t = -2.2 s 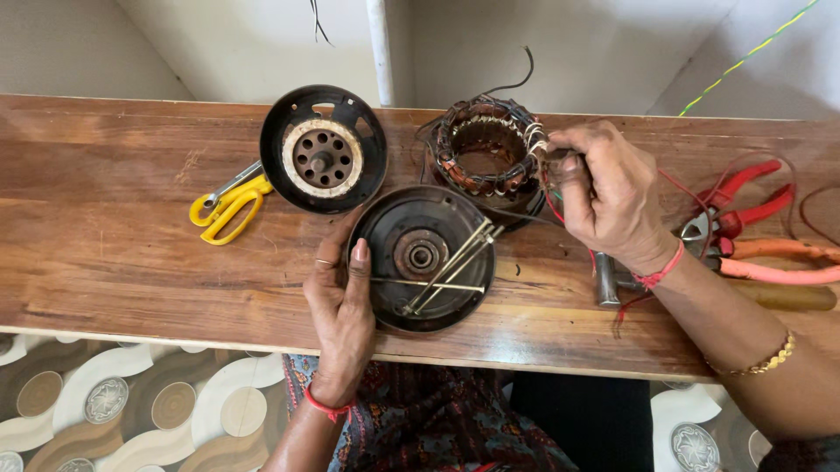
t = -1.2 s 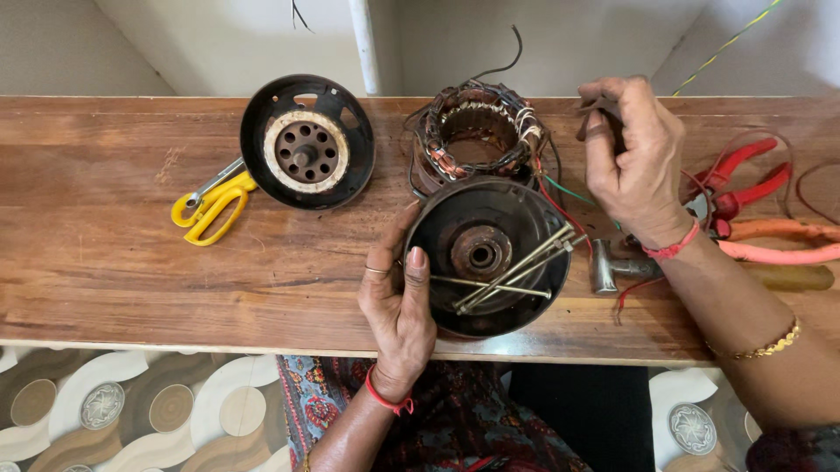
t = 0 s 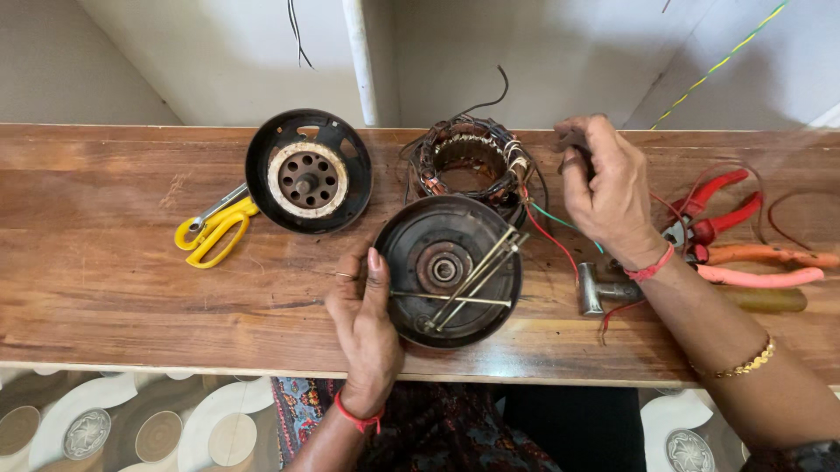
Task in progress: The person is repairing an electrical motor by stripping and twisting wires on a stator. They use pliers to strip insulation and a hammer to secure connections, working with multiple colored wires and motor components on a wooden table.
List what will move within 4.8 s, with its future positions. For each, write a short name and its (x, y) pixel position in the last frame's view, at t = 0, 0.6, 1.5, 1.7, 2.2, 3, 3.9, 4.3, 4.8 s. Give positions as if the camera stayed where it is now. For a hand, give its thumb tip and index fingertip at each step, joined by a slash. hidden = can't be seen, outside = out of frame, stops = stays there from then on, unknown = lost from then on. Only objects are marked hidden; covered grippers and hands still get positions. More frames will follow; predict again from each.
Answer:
black motor end cover with long bolts: (445, 271) (220, 265) (205, 268) stops
dark sandpaper strip: (574, 144) (563, 146) (569, 148) (582, 144) (710, 92) (632, 170) (632, 170) (632, 170) hidden
long red wire: (685, 216) (685, 216) (685, 216) (685, 216) (685, 216) (685, 216) (599, 73) (574, 30) (541, 127)
left hand: (376, 253)/(383, 232) (125, 258)/(146, 257) (114, 236)/(102, 235) (173, 198)/(152, 179) (496, 180)/(461, 117) (523, 169)/(499, 125) (542, 69)/(564, 92) (436, 29)/(473, 66) (524, 100)/(521, 133)
right hand: (573, 151)/(564, 128) (570, 159)/(561, 137) (575, 161)/(564, 137) (586, 157)/(576, 132) (700, 105)/(687, 88) (658, 191)/(676, 168) (648, 30)/(675, 9) (625, 86)/(616, 81) (548, 137)/(552, 148)

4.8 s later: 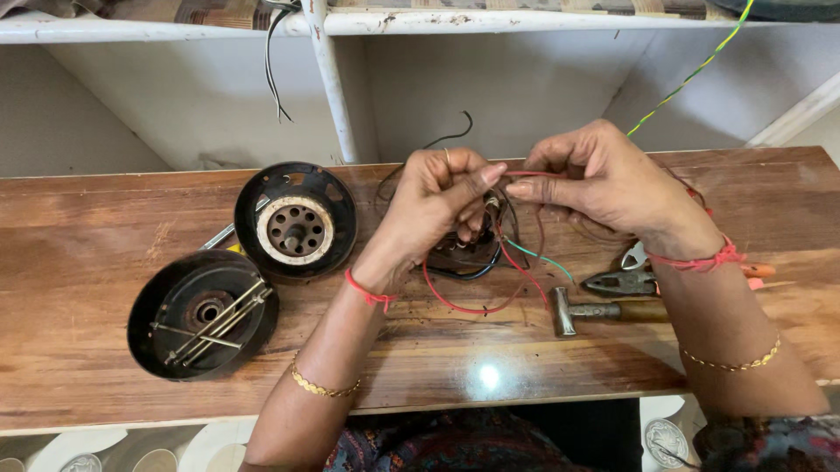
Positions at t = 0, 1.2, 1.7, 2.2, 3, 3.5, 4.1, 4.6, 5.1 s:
dark sandpaper strip: hidden (666, 161) (726, 217) stops
long red wire: (514, 174) (499, 264) (489, 237) (515, 207) (515, 207) (522, 197) (537, 194) (477, 116) (398, 128)
left hand: (499, 165)/(498, 189) (407, 125)/(448, 155) (417, 124)/(466, 143) (505, 202)/(516, 145) (523, 212)/(512, 162) (511, 220)/(511, 149) (498, 238)/(549, 240) (347, 121)/(410, 167) (308, 119)/(368, 141)
right hand: (521, 192)/(525, 200) (654, 174)/(657, 161) (575, 248)/(564, 186) (558, 213)/(558, 195) (506, 167)/(512, 154) (531, 170)/(544, 160) (556, 188)/(560, 191) (558, 196)/(554, 194) (577, 176)/(555, 157)

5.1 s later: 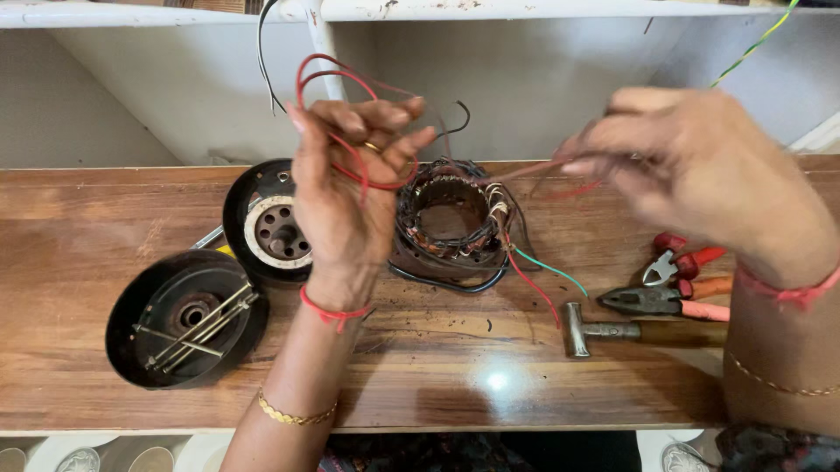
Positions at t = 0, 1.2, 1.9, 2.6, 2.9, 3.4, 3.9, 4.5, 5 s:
long red wire: (381, 125) (446, 112) (481, 153) (407, 177) (445, 183) (518, 265) (543, 255) (510, 237) (554, 264)
left hand: (291, 117)/(356, 140) (305, 138)/(377, 193) (431, 203)/(531, 222) (437, 179)/(486, 222) (529, 234)/(511, 281) (545, 399)/(468, 374) (383, 262)/(390, 318) (509, 240)/(500, 197) (536, 230)/(520, 135)
right hand: (587, 177)/(562, 156) (652, 75)/(651, 73) (656, 119)/(660, 106) (564, 317)/(523, 278) (565, 314)/(546, 281) (617, 258)/(612, 207) (613, 275)/(522, 201) (561, 215)/(543, 191) (573, 232)/(522, 201)

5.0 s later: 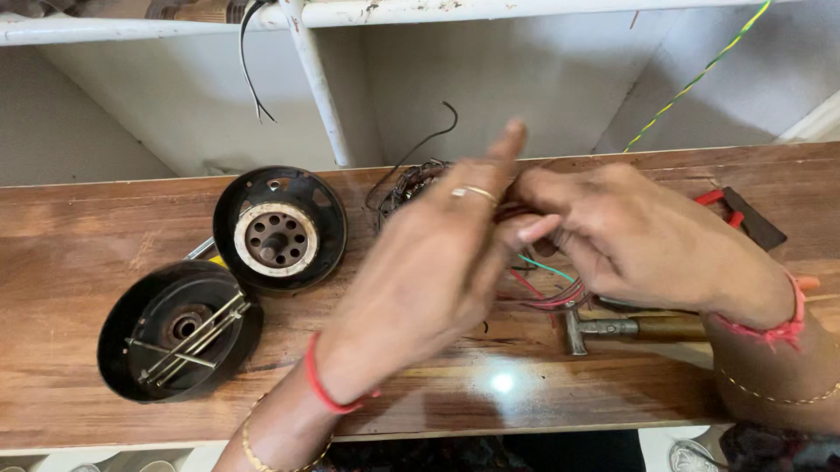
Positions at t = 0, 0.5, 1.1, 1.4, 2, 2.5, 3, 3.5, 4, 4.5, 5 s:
long red wire: (545, 262) (503, 215) (516, 245) (525, 249) (520, 244) (527, 233) (511, 227) (495, 209) (528, 261) (527, 257) (498, 243)
left hand: (525, 229)/(506, 134) (439, 190)/(467, 165) (461, 188)/(481, 205) (480, 199)/(491, 221) (456, 193)/(480, 202) (454, 190)/(484, 195) (427, 184)/(465, 198) (416, 169)/(451, 188) (450, 196)/(484, 172) (486, 211)/(492, 196) (445, 188)/(453, 182)
right hand: (564, 230)/(511, 200) (515, 189)/(506, 182) (599, 242)/(577, 210) (604, 195)/(593, 179) (559, 230)/(541, 151) (561, 229)/(529, 216) (507, 202)/(492, 179) (629, 130)/(539, 163) (579, 114)/(540, 147) (557, 122)/(511, 203) (495, 238)/(509, 161)

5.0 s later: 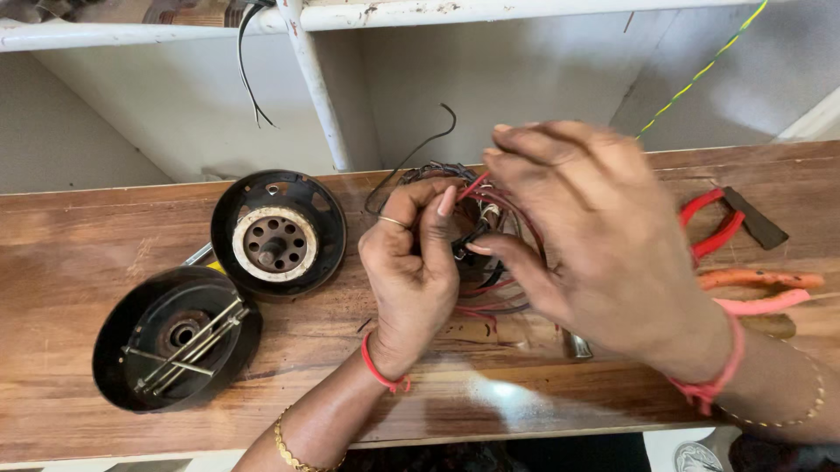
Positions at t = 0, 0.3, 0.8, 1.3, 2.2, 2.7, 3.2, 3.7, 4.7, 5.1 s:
long red wire: (499, 249) (482, 246) (511, 248) (514, 252) (526, 261) (523, 265) (519, 266) (522, 278) (508, 267) (501, 273)
left hand: (445, 194)/(453, 188) (420, 191)/(446, 192) (431, 195)/(454, 193) (431, 196)/(447, 197) (486, 214)/(480, 206) (469, 209)/(477, 242) (460, 201)/(469, 233) (476, 207)/(479, 227) (474, 216)/(463, 237) (468, 211)/(462, 232)
right hand: (495, 245)/(510, 168) (488, 215)/(485, 162) (509, 241)/(469, 199) (540, 273)/(473, 177) (539, 242)/(509, 208) (542, 265)/(499, 211) (514, 240)/(495, 194) (509, 216)/(505, 202) (503, 221)/(494, 124) (489, 222)/(468, 170)

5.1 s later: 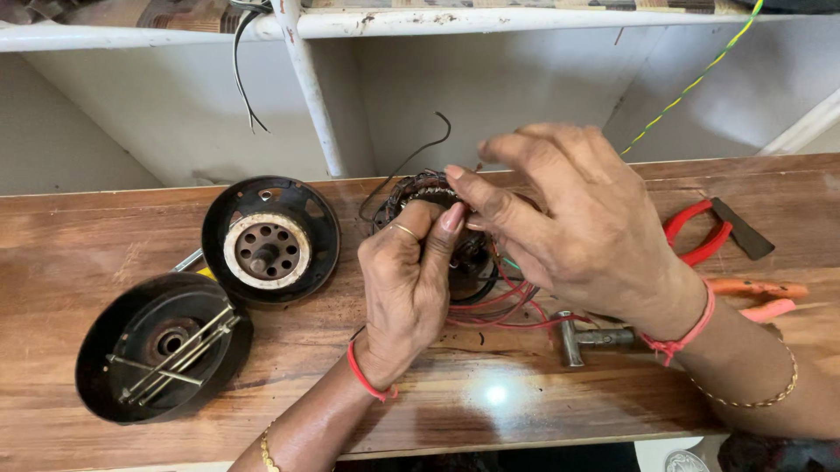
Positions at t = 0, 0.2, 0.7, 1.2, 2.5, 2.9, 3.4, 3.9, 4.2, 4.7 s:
long red wire: (488, 273) (486, 275) (493, 259) (458, 202) (484, 230) (490, 246) (494, 245) (486, 247) (503, 255) (497, 257)
left hand: (456, 210)/(450, 232) (456, 210)/(448, 238) (449, 214)/(446, 222) (389, 186)/(405, 206) (423, 188)/(447, 203) (443, 196)/(457, 211) (447, 193)/(459, 214) (433, 200)/(446, 192) (454, 209)/(462, 211) (437, 201)/(447, 210)
right hand: (477, 221)/(454, 168) (481, 223)/(474, 181) (479, 208)/(465, 193) (555, 240)/(546, 228) (490, 172)/(490, 162) (489, 204)/(486, 182) (492, 212)/(477, 220) (461, 209)/(465, 175) (476, 188)/(484, 184) (526, 187)/(530, 145)

